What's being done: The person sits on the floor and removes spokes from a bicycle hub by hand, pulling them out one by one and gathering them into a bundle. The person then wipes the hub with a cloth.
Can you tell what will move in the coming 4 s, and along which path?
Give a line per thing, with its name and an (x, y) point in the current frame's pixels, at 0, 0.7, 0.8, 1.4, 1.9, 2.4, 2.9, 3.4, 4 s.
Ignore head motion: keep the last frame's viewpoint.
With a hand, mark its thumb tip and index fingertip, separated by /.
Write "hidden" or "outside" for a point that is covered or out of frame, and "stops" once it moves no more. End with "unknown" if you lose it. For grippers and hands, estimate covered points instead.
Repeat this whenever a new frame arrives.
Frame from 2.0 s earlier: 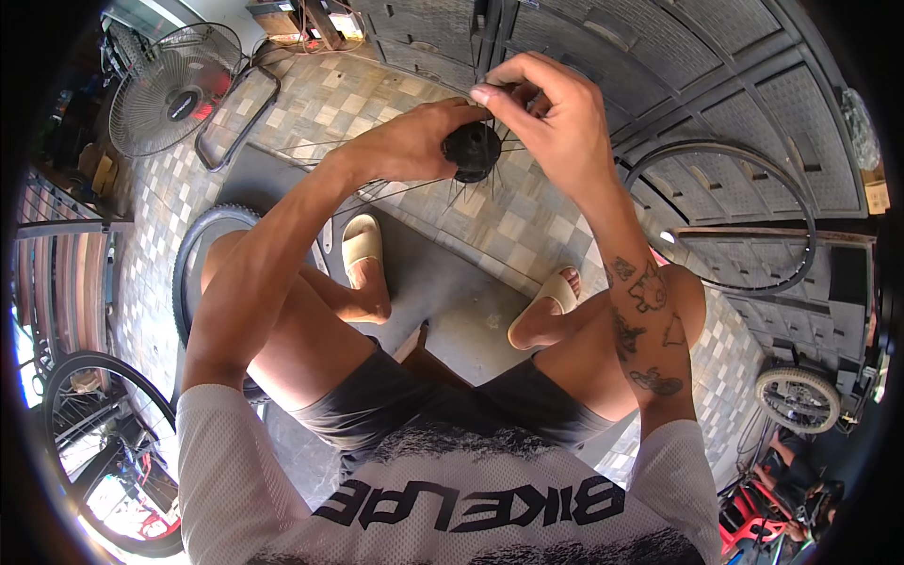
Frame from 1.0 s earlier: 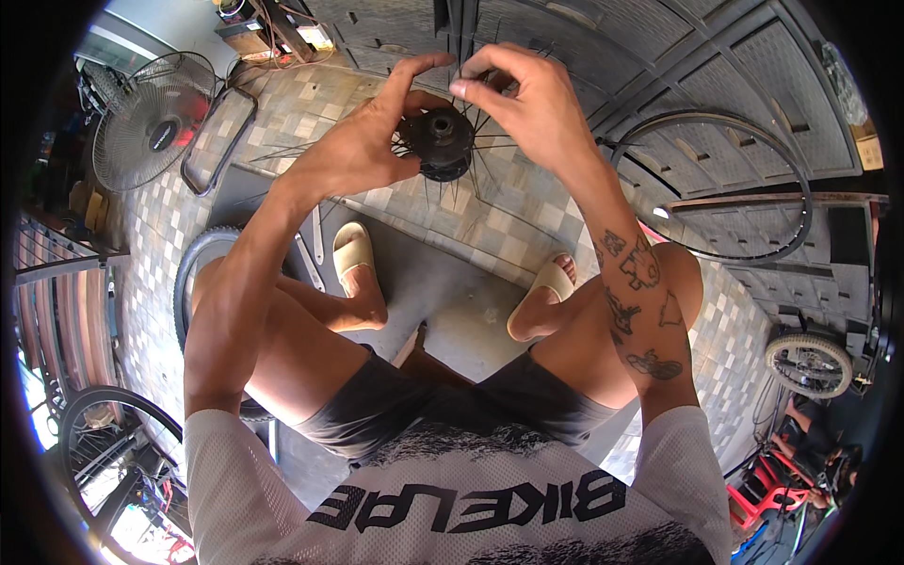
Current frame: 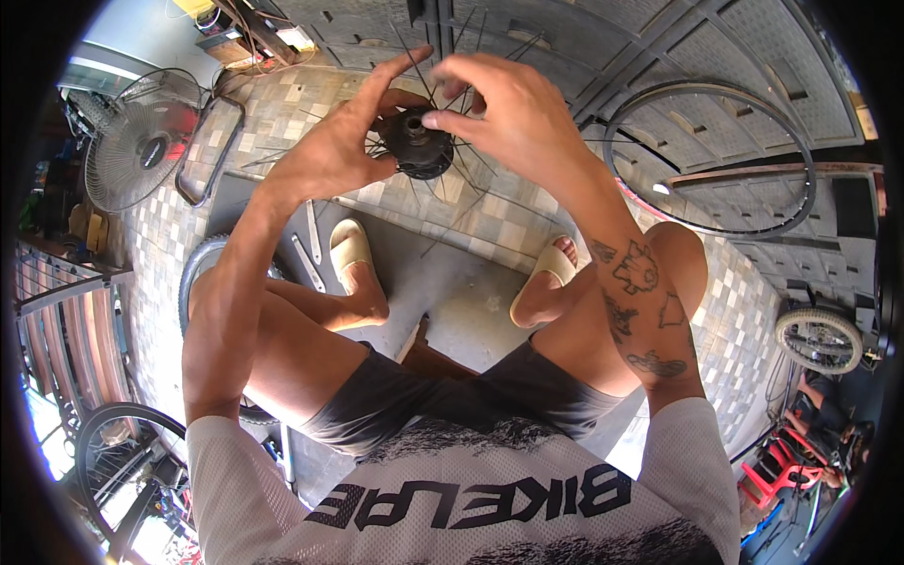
left hand: (391, 163)/(419, 53) (387, 163)/(426, 52) (389, 157)/(422, 46) (392, 154)/(426, 46) (393, 166)/(436, 50) (398, 176)/(433, 56) (398, 164)/(433, 46) (372, 161)/(416, 47) (363, 164)/(420, 70)
right hand: (435, 108)/(441, 78) (463, 82)/(470, 107) (469, 66)/(462, 81) (425, 111)/(438, 90) (456, 76)/(475, 95) (465, 32)/(456, 40) (476, 69)/(502, 81) (468, 118)/(483, 97) (537, 101)/(531, 95)

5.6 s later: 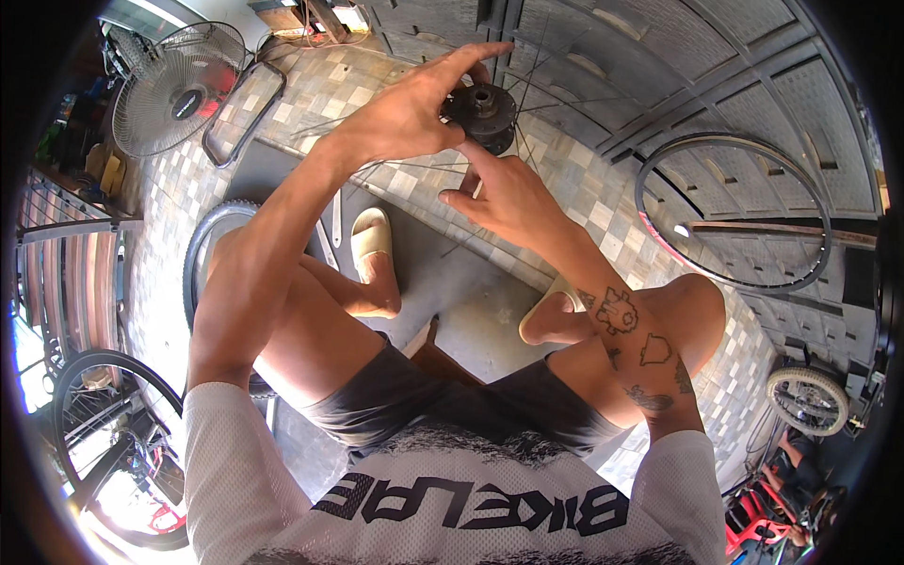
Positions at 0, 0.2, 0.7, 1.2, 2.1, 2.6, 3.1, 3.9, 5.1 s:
black bicycle hub with spokes: (483, 114) (483, 103) (468, 95) (439, 76) (429, 77) (464, 113) (443, 97) (450, 101) (466, 112)
left hand: (459, 130)/(509, 50) (458, 124)/(498, 43) (446, 108)/(488, 63) (417, 83)/(461, 42) (403, 82)/(448, 42) (434, 115)/(487, 80) (413, 101)/(465, 65) (424, 103)/(472, 69) (436, 112)/(488, 82)
right hand: (453, 199)/(453, 153) (453, 191)/(462, 152) (464, 201)/(479, 178) (556, 213)/(559, 184) (488, 241)/(494, 180) (473, 183)/(478, 158) (500, 189)/(499, 170) (480, 184)/(491, 149) (478, 184)/(486, 176)

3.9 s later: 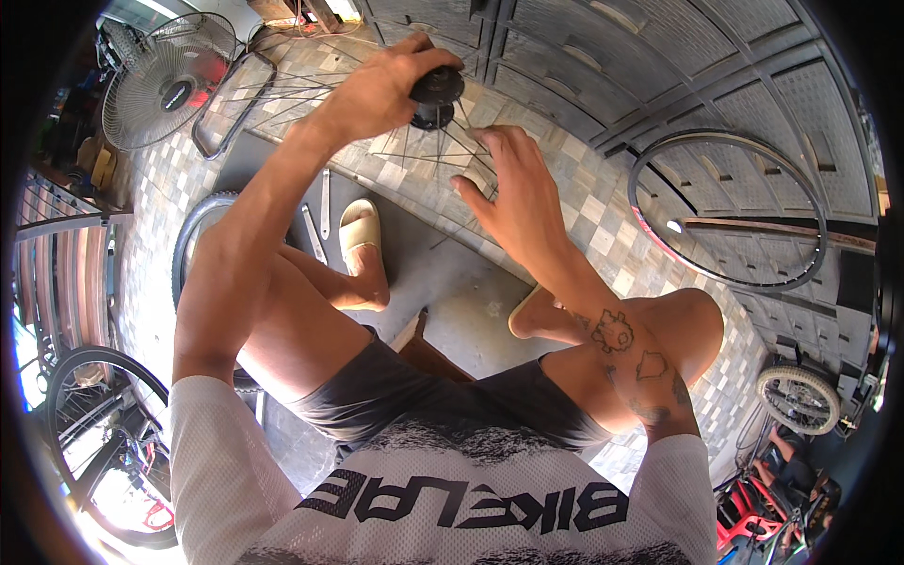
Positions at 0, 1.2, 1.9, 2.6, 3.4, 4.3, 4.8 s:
black bicycle hub with spokes: (435, 95) (452, 106) (429, 88) (458, 110) (449, 91) (470, 112) (460, 140)
left hand: (409, 97)/(459, 62) (420, 106)/(475, 75) (401, 87)/(450, 53) (431, 112)/(485, 73) (422, 100)/(467, 50) (441, 126)/(497, 54) (416, 129)/(503, 95)
right hand: (464, 181)/(476, 144) (462, 180)/(471, 172) (478, 207)/(473, 224) (562, 85)/(539, 89) (464, 205)/(480, 179) (532, 90)/(532, 98) (510, 95)/(502, 106)

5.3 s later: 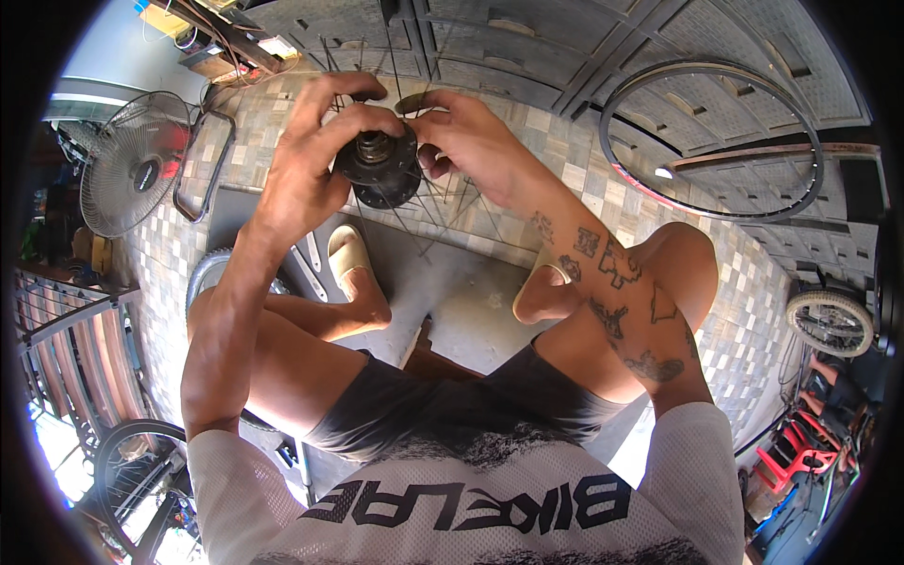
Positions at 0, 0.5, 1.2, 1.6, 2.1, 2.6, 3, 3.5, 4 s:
black bicycle hub with spokes: (379, 161) (381, 112) (346, 101) (366, 108) (370, 104) (367, 105) (371, 108) (385, 124) (382, 120)
left hand: (350, 144)/(386, 110) (387, 141)/(368, 95) (358, 117)/(336, 92) (370, 119)/(356, 91) (364, 125)/(359, 81) (368, 128)/(358, 83) (355, 144)/(356, 86) (409, 161)/(377, 108) (412, 147)/(377, 107)
right hand: (398, 123)/(401, 123) (426, 83)/(419, 87) (422, 93)/(422, 84) (375, 42)/outside outside (384, 106)/(378, 76) (431, 101)/(445, 71) (429, 95)/(416, 103) (464, 10)/(461, 20)

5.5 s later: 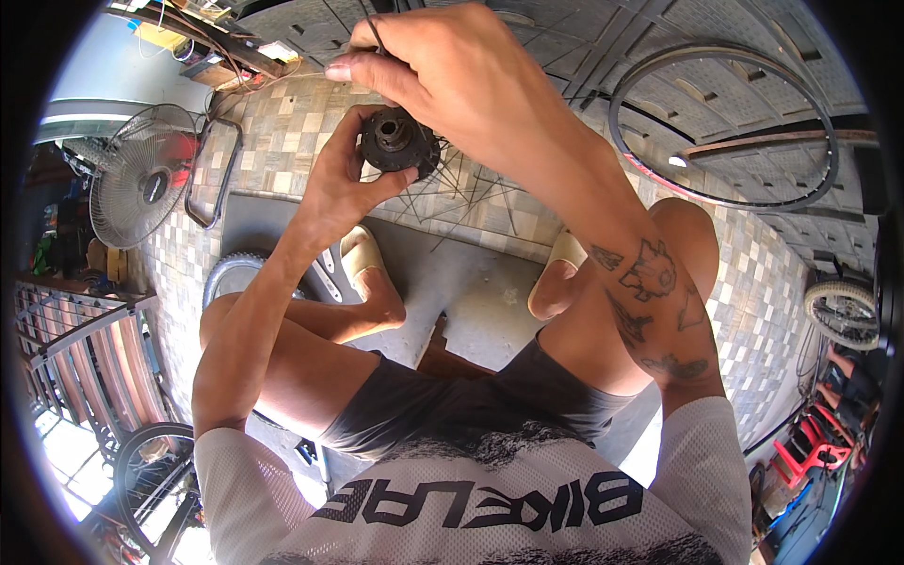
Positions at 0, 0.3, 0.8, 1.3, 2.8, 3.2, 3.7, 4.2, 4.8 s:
black bicycle hub with spokes: (397, 144) (395, 143) (386, 139) (396, 144) (392, 162) (396, 165) (400, 165) (378, 143) (385, 105)
left hand: (413, 176)/(395, 113) (412, 175)/(395, 114) (406, 169)/(387, 111) (404, 178)/(393, 112) (389, 202)/(381, 119) (393, 207)/(389, 122) (396, 209)/(395, 125) (369, 177)/(371, 97) (384, 132)/(366, 78)
right hand: (334, 83)/(377, 73) (333, 73)/(350, 59) (365, 104)/(370, 72) (354, 40)/(359, 18) (353, 116)/(346, 88) (383, 130)/(373, 102) (346, 119)/(339, 64) (428, 178)/(434, 143) (416, 163)/(425, 123)

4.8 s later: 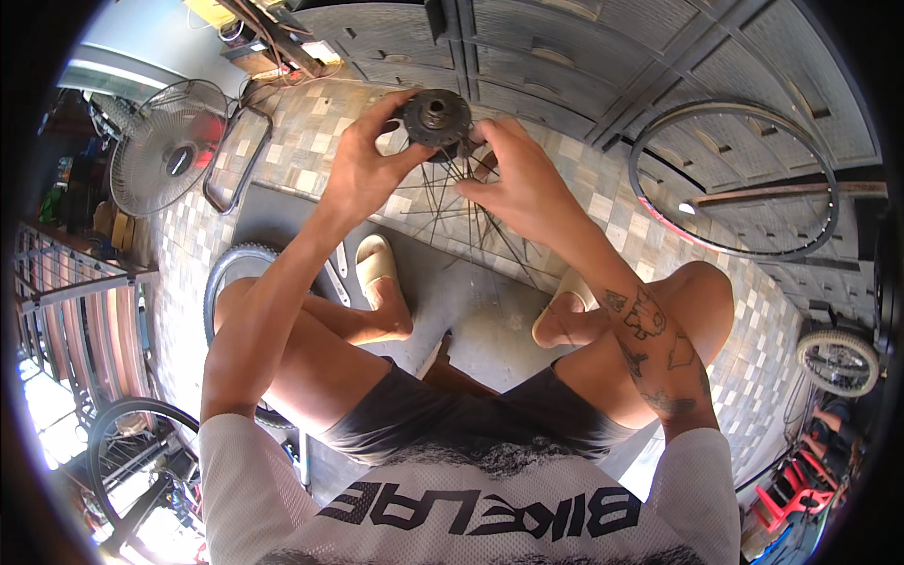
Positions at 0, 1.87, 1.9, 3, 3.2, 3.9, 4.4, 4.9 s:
black bicycle hub with spokes: (438, 121) (407, 102) (409, 104) (432, 96) (437, 103) (428, 88) (391, 72) (371, 59)
left hand: (434, 146)/(423, 93) (398, 130)/(394, 75) (399, 132)/(397, 77) (429, 120)/(416, 74) (431, 127)/(419, 81) (425, 112)/(405, 74) (391, 92)/(368, 61) (369, 80)/(351, 48)
right hand: (461, 181)/(473, 145) (519, 127)/(498, 116) (548, 96)/(512, 99) (433, 150)/(447, 132) (433, 160)/(446, 147) (403, 212)/(406, 171) (411, 278)/(417, 283) (449, 262)/(455, 275)

